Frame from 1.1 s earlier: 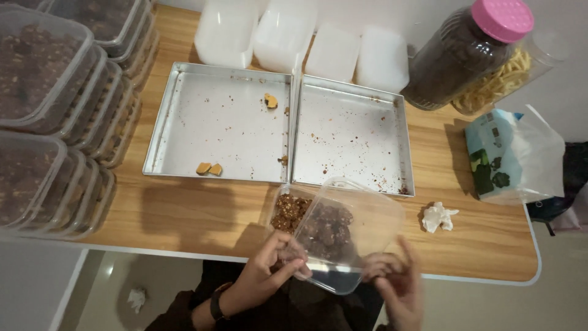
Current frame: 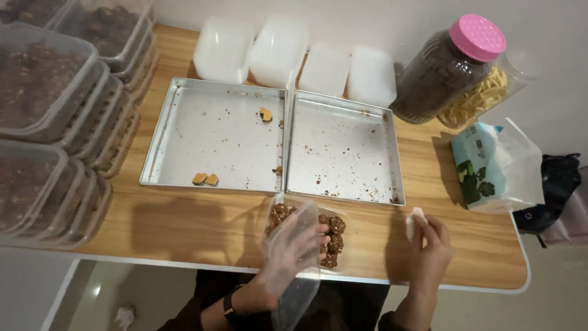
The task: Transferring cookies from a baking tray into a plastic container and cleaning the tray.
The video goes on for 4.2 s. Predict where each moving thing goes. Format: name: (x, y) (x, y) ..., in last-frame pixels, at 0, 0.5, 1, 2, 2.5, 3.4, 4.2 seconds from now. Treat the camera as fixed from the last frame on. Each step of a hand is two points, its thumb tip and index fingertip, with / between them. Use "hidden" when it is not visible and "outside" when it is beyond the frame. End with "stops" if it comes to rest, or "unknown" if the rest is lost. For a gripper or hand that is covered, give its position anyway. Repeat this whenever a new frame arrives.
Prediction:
clear plastic lid: (296, 265) (307, 258) (307, 258) (321, 247) (313, 238) (311, 237) (319, 240)
clear plastic container of chocolate cookies: (306, 234) (306, 234) (306, 234) (306, 234) (312, 238) (310, 238) (317, 243)
crumpled white tissue: (415, 223) (307, 290) (312, 294) (408, 247) stops
left hand: (295, 216)/(315, 215) (299, 314)/(303, 212) (291, 306)/(297, 200) (327, 306)/(299, 215) (294, 248)/(283, 210) (276, 231)/(281, 209) (283, 242)/(273, 199)
right hand: (415, 225)/(413, 216) (320, 297)/(319, 292) (329, 309)/(324, 299) (360, 264)/(358, 256) (356, 250)/(351, 237) (350, 252)/(347, 236) (358, 256)/(357, 237)

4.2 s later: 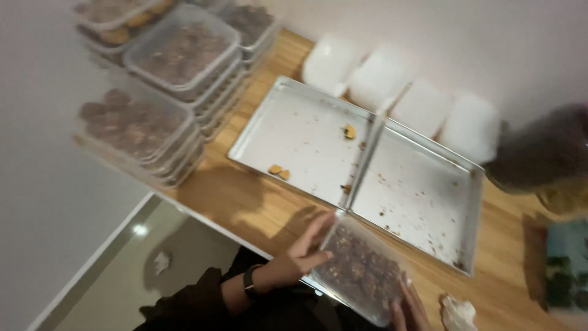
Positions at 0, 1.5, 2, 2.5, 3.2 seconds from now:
clear plastic lid: (359, 268) (96, 96) (111, 91) (121, 100) (121, 100)
clear plastic container of chocolate cookies: (358, 270) (102, 104) (114, 99) (124, 108) (124, 108)
crumpled white tissue: (458, 314) hidden hidden hidden (425, 288)
left hand: (332, 255)/(334, 211) (39, 75)/(67, 55) (51, 63)/(76, 48) (33, 37)/(24, 6) (272, 250)/(287, 243)

